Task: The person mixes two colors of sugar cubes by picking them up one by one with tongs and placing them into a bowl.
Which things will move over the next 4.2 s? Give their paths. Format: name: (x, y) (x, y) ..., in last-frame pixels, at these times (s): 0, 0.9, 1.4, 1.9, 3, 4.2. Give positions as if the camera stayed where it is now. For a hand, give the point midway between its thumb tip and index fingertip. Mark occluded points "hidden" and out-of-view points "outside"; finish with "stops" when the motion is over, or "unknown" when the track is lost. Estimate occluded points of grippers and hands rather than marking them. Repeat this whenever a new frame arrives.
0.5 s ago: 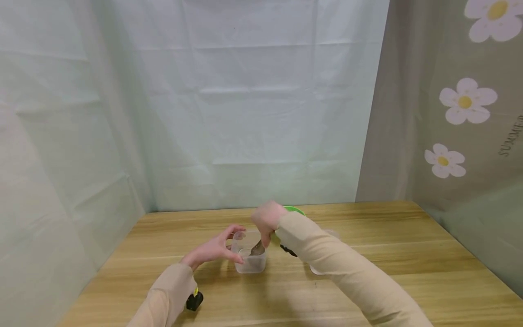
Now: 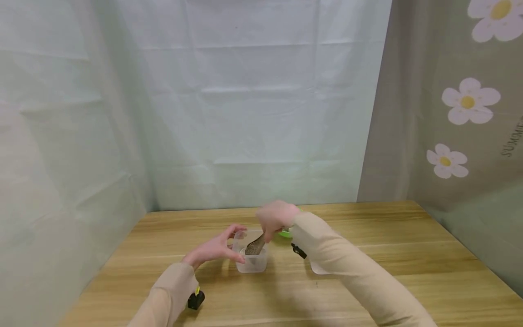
metal tongs: (259, 243) (269, 236) (280, 226) (301, 213) (310, 208) (345, 218)
brown sugar cube: hidden (251, 248) (260, 236) (281, 220) hidden hidden
right hand: (262, 238) (271, 239) (283, 230) (302, 218) (307, 213) (341, 224)

